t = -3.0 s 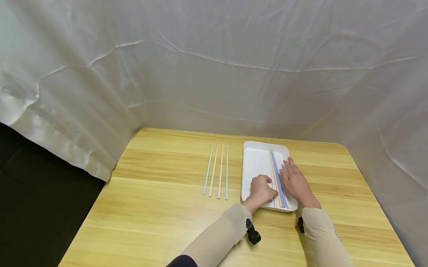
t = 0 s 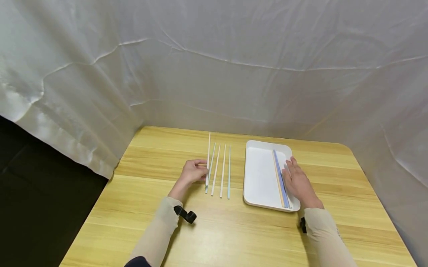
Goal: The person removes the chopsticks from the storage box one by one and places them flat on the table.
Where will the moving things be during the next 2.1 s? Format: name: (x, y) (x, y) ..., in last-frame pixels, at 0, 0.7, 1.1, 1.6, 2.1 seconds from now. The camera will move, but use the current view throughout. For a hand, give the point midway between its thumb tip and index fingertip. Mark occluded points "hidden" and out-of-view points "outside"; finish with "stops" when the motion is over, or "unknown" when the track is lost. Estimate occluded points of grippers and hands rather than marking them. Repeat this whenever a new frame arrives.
left hand: (209, 168) (204, 173) (204, 174) (205, 171) (223, 166)

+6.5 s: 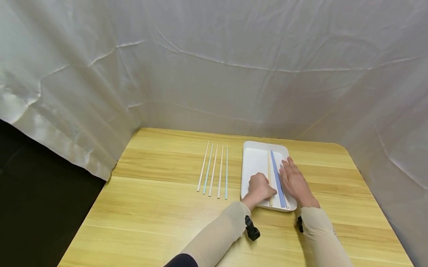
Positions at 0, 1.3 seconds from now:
yellow chopstick: (270, 177) (244, 159)
left hand: (272, 191) (246, 172)

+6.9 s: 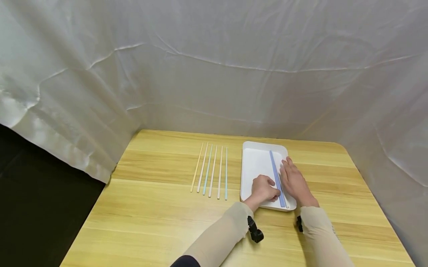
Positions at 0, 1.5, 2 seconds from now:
periwinkle blue chopstick: (276, 179) (270, 176) (268, 172)
left hand: (278, 190) (273, 191) (269, 184)

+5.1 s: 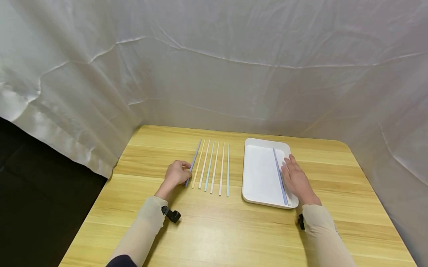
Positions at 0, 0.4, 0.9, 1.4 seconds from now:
left hand: (192, 171) (192, 171) (197, 164) (227, 164)

